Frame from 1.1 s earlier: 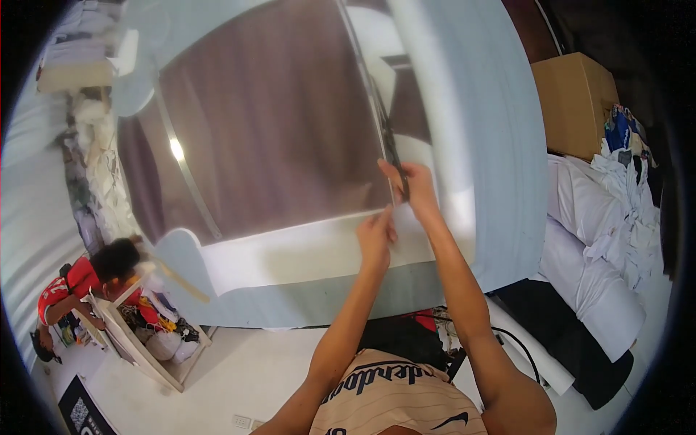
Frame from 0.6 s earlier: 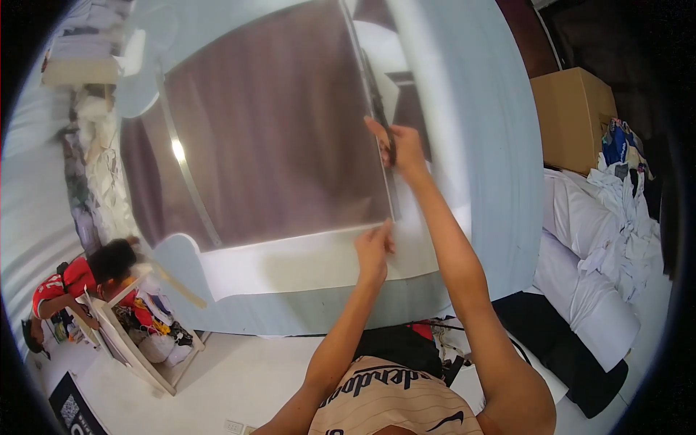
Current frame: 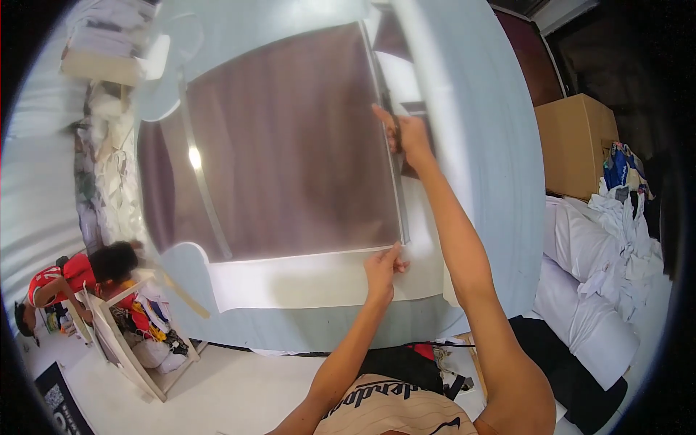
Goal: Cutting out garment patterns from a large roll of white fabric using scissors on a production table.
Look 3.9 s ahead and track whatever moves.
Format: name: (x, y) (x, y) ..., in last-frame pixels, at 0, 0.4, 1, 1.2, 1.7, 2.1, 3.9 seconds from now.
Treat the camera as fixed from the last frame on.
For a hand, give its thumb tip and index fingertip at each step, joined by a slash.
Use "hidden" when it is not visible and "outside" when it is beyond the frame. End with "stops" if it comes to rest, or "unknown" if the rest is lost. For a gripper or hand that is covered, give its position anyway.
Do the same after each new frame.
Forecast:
black scissors: (389, 109) (381, 75) (444, 229) (370, 308) outside hidden (119, 290)
brown printed garment panel: (281, 152) (281, 152) (234, 184) (205, 208) (250, 234) (297, 138) hidden
left hand: (397, 244)/(399, 252) (400, 243)/(401, 252) (378, 291)/(385, 295) (362, 332)/(374, 334) outside (197, 418)/(135, 376) (141, 348)/(146, 345)
right hand: (375, 113)/(388, 128) (368, 69)/(381, 89) (427, 251)/(430, 264) (319, 324)/(363, 314) outside unknown

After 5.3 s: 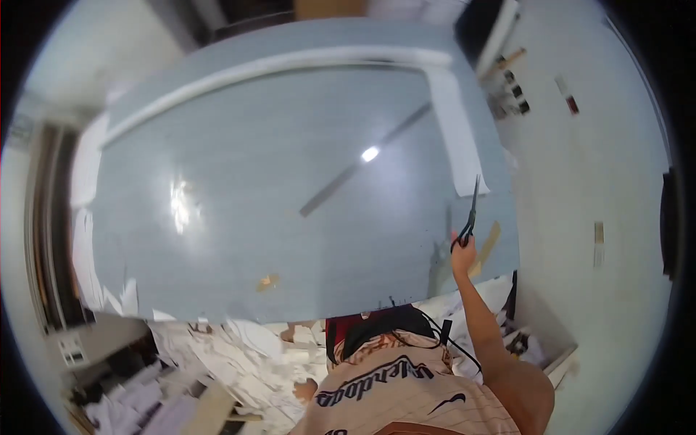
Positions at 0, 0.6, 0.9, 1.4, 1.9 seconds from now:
black scissors: (471, 217) (506, 211) (514, 240) (531, 277) (379, 139)
long metal ruler: (368, 158) (402, 156) (383, 181) (310, 266) (310, 266)
roll of white fabric: (272, 65) (320, 58) (327, 69) (300, 103) (257, 114)
left hand: (302, 374)/(288, 373) (356, 201)/(345, 198) (329, 241)/(328, 234) (243, 196)/(226, 184) (195, 121)/(192, 132)
right hand: (455, 236)/(462, 243) (488, 207)/(490, 217) (496, 237)/(498, 243) (515, 271)/(516, 281) (357, 132)/(354, 145)

